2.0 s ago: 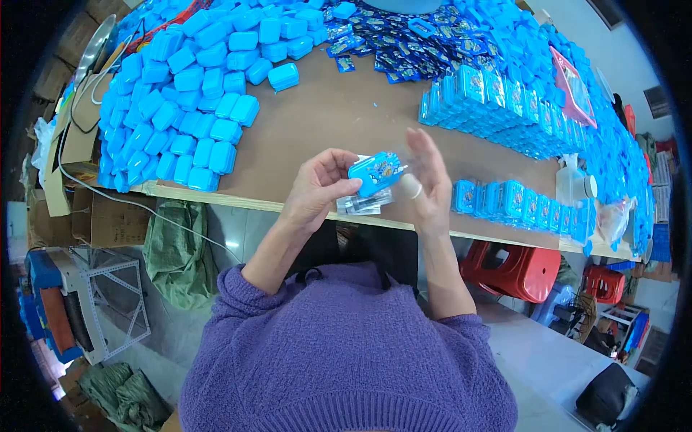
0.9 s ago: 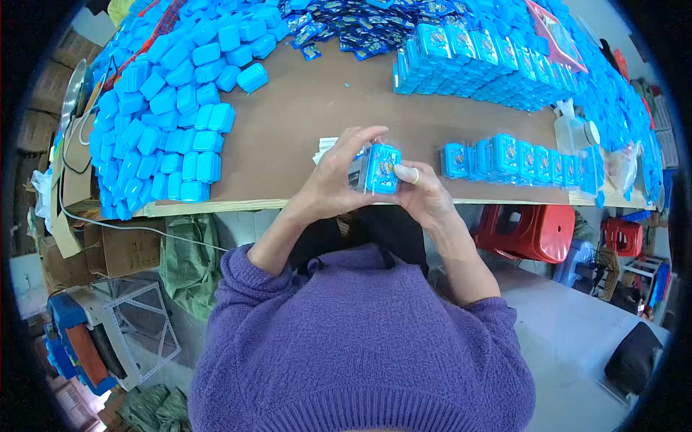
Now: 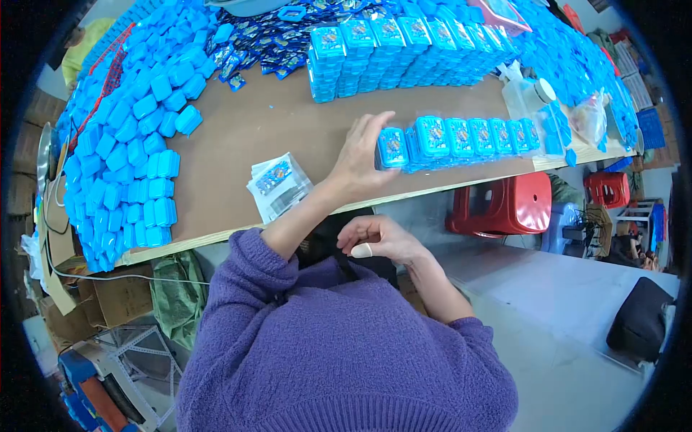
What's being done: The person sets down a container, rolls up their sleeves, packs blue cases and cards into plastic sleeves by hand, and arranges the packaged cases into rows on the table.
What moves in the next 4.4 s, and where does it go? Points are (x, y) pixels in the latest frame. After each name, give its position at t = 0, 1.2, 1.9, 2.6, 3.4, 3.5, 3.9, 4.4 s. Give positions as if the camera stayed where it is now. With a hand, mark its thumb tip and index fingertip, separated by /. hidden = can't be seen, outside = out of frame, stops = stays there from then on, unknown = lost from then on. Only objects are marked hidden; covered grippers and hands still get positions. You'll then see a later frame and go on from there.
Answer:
blue plastic case: (188, 120) (188, 120) (188, 120) (188, 120) (195, 122) (199, 122) (234, 173) (243, 182)
clear printed plastic sleeve: (277, 178) (284, 161) (263, 177) (250, 177) (248, 152) (249, 148) (251, 151) (238, 170)
left hand: (394, 168)/(392, 116) (293, 232)/(274, 190) (258, 179)/(262, 183) (252, 172)/(246, 180) (193, 129)/(184, 121) (197, 130)/(184, 120) (219, 182)/(219, 165) (227, 188)/(228, 171)
right hand: (354, 256)/(344, 243) (308, 155)/(310, 155) (287, 158)/(284, 165) (277, 166)/(276, 172) (284, 137)/(281, 146) (291, 138)/(288, 145) (291, 137)/(287, 143) (274, 155)/(273, 160)

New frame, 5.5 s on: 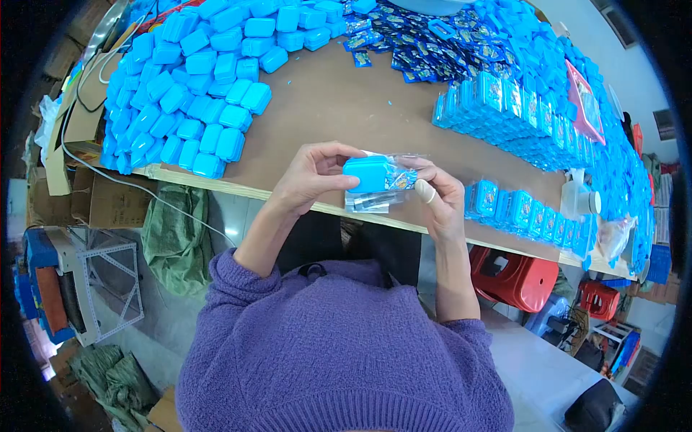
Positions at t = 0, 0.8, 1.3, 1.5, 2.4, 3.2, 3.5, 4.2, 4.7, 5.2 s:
blue plastic case: (368, 175) (378, 173) (381, 163) (390, 168) (398, 188) (492, 199) (504, 199) stops
clear printed plastic sleeve: (394, 175) (387, 173) (387, 160) (393, 165) (397, 188) (491, 198) (504, 199) stops
clear printed plastic sleeve: hidden hidden hidden hidden hidden (396, 179) (396, 179) (396, 179) (410, 159) (393, 163)
left hand: (358, 179)/(364, 157) (367, 189)/(370, 154) (373, 181)/(370, 149) (382, 190)/(377, 141) (391, 208)/(418, 148) (485, 216)/(516, 168) (500, 218)/(529, 175) (386, 216)/(388, 172) (372, 226)/(378, 183) (376, 168)/(376, 173)
right hand: (416, 185)/(411, 186) (414, 177)/(409, 174) (427, 158)/(439, 129) (405, 171)/(397, 153) (415, 187)/(397, 180) (437, 268)/(424, 254) (427, 268)/(419, 253) (421, 172)/(426, 170) (421, 165)/(424, 170) (408, 165)/(407, 171)

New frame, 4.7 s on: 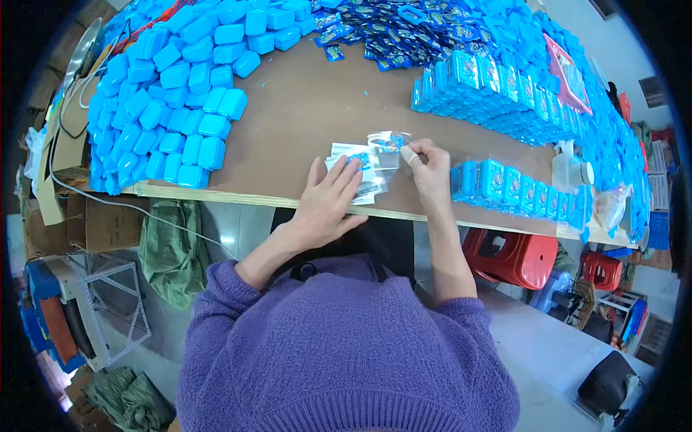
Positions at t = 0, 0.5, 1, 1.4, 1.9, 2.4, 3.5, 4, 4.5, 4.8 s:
clear printed plastic sleeve: (388, 146) (368, 152) (362, 153) (359, 157) (348, 162) (355, 143) (374, 151) (373, 162) (376, 157) (384, 151)
blue plastic case: hidden hidden hidden hidden hidden hidden (334, 155) (348, 167) (357, 164) (374, 164)
left hand: (358, 218)/(360, 174) (354, 159)/(355, 164) (351, 159)/(354, 164) (344, 168)/(349, 165) (338, 157)/(328, 165) (168, 57)/(141, 50) (324, 157)/(329, 146) (340, 177)/(340, 150) (350, 180)/(348, 149) (370, 187)/(358, 133)
right hand: (402, 152)/(406, 157) (387, 152)/(386, 158) (382, 153)/(381, 157) (385, 150)/(382, 156) (375, 163)/(374, 164) (387, 142)/(384, 147) (402, 146)/(396, 151) (396, 162)/(395, 166) (409, 152)/(408, 143) (383, 161)/(378, 146)

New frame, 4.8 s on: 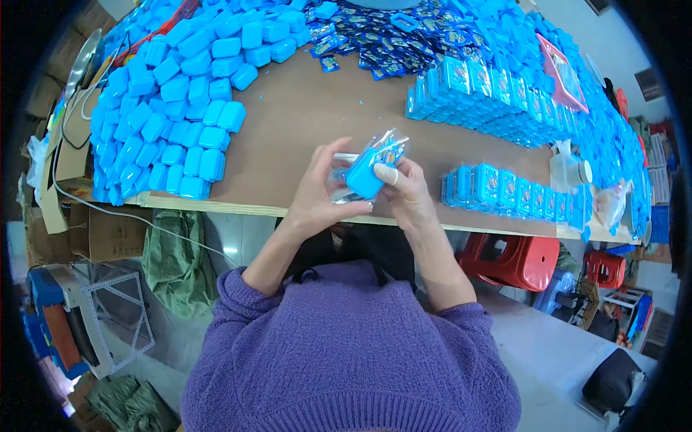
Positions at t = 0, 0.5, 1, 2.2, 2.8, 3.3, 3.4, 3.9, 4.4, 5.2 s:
clear printed plastic sleeve: (377, 160) (368, 187) (380, 190) (582, 210) stops
blue plastic case: (369, 173) (368, 188) (380, 190) (582, 210) stops
clear printed plastic sleeve: hidden hidden hidden (352, 175) (352, 175) (360, 176) (365, 169) (359, 174) (373, 164) (349, 170)
left hand: (364, 196)/(352, 143) (360, 211)/(376, 146) (381, 208)/(405, 153) (575, 226)/(588, 194) (463, 229)/(482, 202) (352, 233)/(351, 183) unknown
right hand: (377, 169)/(372, 155) (379, 187)/(362, 181) (392, 196)/(378, 189) (455, 279)/(451, 267) (432, 223)/(425, 220) (373, 174)/(380, 175) (381, 169)/(387, 171) (374, 174)/(379, 174) (389, 168)/(390, 172) (370, 169)/(366, 173)

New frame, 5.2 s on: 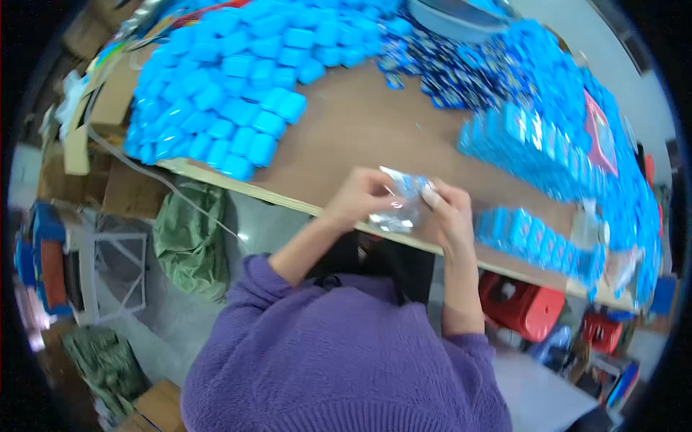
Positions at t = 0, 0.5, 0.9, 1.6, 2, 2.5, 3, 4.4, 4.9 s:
clear printed plastic sleeve: (405, 189) (397, 192) (402, 185) (396, 169) (412, 181) (409, 188) (412, 190) (430, 213) (501, 228)
blue plastic case: hidden hidden (189, 42) (335, 148) (370, 177) (377, 187) (392, 191) (429, 214) (499, 227)
left hand: (395, 202)/(396, 200) (370, 201)/(362, 198) (210, 55)/(199, 38) (321, 143)/(326, 130) (362, 170)/(367, 164) (371, 179)/(375, 177) (380, 198)/(384, 175) (423, 236)/(461, 184) (488, 247)/(532, 201)
right hand: (423, 193)/(418, 195) (428, 192)/(424, 194) (423, 187)/(421, 188) (417, 172)/(409, 173) (435, 178)/(431, 182) (426, 194)/(425, 194) (432, 201)/(430, 203) (432, 221)/(418, 209) (467, 277)/(449, 255)

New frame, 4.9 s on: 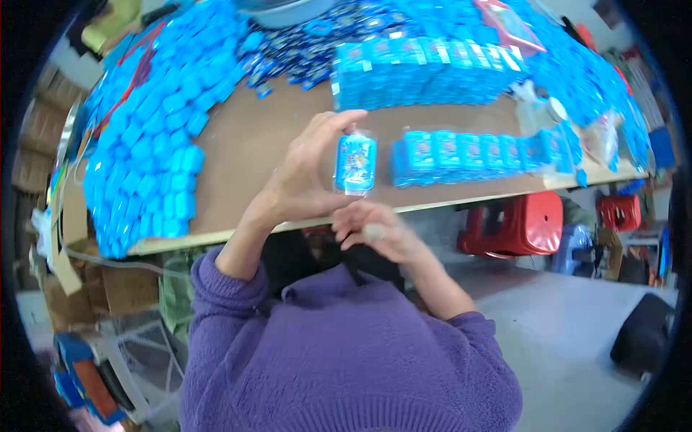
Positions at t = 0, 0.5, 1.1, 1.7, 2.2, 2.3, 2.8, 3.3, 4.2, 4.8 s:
clear printed plastic sleeve: (356, 163) (537, 148) (540, 150) (525, 144) stops
blue plastic case: (356, 163) (537, 148) (540, 150) (525, 144) stops
clear printed plastic sleeve: hidden hidden (297, 183) (297, 183) (299, 159) (291, 160) (288, 175) (280, 171) (271, 176) (271, 166)
left hand: (354, 189)/(362, 115) (538, 166)/(544, 120) (542, 174)/(543, 125) (284, 186)/(269, 153) (302, 225)/(288, 187) (278, 191)/(263, 170) (278, 187)/(278, 193) (274, 178)/(274, 179) (275, 177)/(267, 185) (151, 193)/(135, 187)
right hand: (364, 229)/(341, 216) (377, 246)/(363, 234) (381, 238)/(369, 231) (321, 178)/(328, 175) (316, 160)/(324, 161) (309, 160)/(316, 162) (309, 170)/(312, 174) (297, 169)/(300, 173) (295, 171)/(297, 173) (301, 158)/(298, 160)

